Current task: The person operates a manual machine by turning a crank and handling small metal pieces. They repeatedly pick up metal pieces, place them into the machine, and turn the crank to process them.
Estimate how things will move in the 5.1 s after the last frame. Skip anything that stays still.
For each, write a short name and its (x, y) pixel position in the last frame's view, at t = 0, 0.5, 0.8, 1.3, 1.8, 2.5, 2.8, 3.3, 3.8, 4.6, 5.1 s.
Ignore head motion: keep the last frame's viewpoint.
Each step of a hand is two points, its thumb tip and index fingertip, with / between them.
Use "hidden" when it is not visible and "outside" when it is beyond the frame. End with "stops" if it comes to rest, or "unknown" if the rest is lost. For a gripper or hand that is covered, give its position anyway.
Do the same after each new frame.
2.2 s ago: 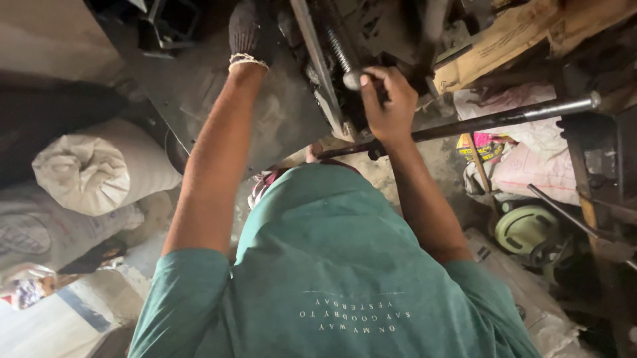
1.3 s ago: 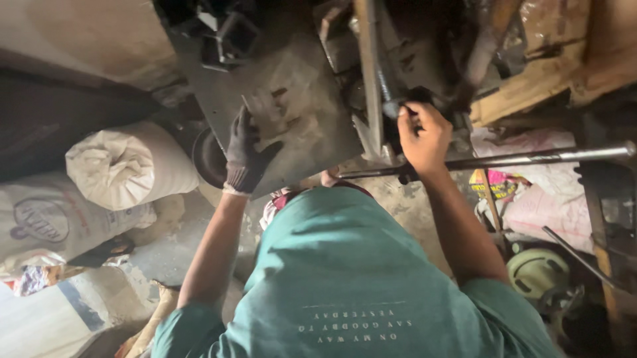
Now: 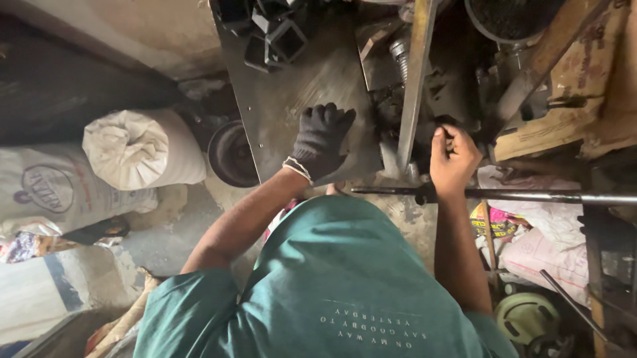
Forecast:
square metal tube piece: hidden hidden (314, 143) (315, 147) (333, 136) (316, 164) (276, 164) hidden hidden hidden hidden
black machine crank handle: (447, 133) hidden hidden hidden hidden hidden hidden (437, 149) (436, 142) (430, 150) (436, 170)
left hand: (346, 152)/(353, 111) (294, 166)/(281, 112) (308, 165)/(300, 112) (307, 164)/(305, 112) (306, 165)/(304, 111) (301, 197)/(300, 175) (272, 192)/(259, 165) unknown
right hand: (439, 128)/(442, 126) (347, 158)/(345, 151) (305, 140)/(308, 138) (315, 133)/(309, 138) (349, 140)/(340, 141) (346, 169)/(330, 161) (326, 163)/(317, 151) (438, 149)/(445, 139) (431, 146)/(437, 139) (423, 153)/(426, 148) (434, 167)/(436, 159)

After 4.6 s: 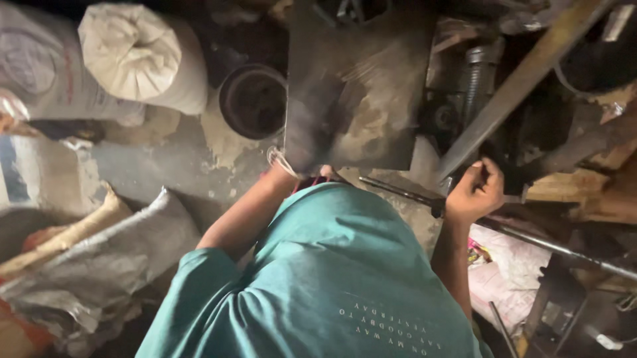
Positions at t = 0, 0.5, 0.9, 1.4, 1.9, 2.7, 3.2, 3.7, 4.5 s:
grooved metal die block: (341, 98) (341, 98) (341, 98) (341, 98) (353, 104) (360, 115) (362, 117) (363, 104) hidden
square metal tube piece: hidden hidden hidden hidden (383, 124) (371, 136) hidden hidden hidden
black machine crank handle: (486, 164) (486, 185) hidden hidden hidden hidden hidden (497, 157) (490, 153)
left hand: (339, 112)/(338, 96) (366, 156)/(376, 145) (449, 68)/(455, 32) (458, 66)/(452, 58) (351, 99)/(343, 91) (358, 96)/(356, 89) (362, 116)/(363, 91) (378, 119)/(356, 81) (448, 25)/outside
right hand: (477, 164)/(482, 161) (486, 181)/(490, 174) (482, 200)/(479, 194) (432, 185)/(439, 165) (389, 123)/(383, 117) (374, 128)/(365, 126) (389, 142)/(375, 131) (489, 160)/(501, 153) (481, 151)/(484, 150)

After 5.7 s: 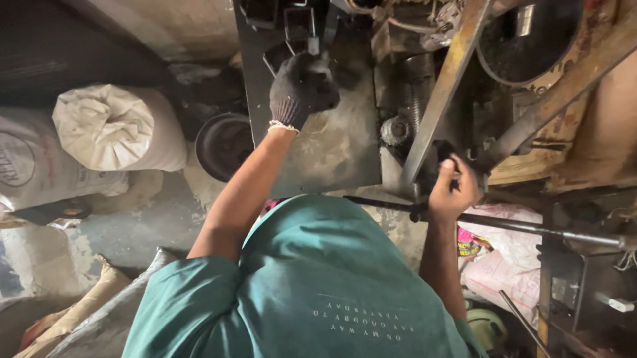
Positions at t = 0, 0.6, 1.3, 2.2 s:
bunch of square metal tube pieces: (320, 87) (316, 112) (322, 116) (353, 129)
square metal tube piece: (317, 66) (280, 115) (290, 121) (306, 138)
left hand: (310, 73)/(307, 54) (276, 117)/(278, 97) (290, 102)/(298, 89) (294, 144)/(300, 137)
right hand: (443, 163)/(445, 158) (320, 132)/(337, 96) (334, 125)/(334, 111) (343, 127)/(350, 121)

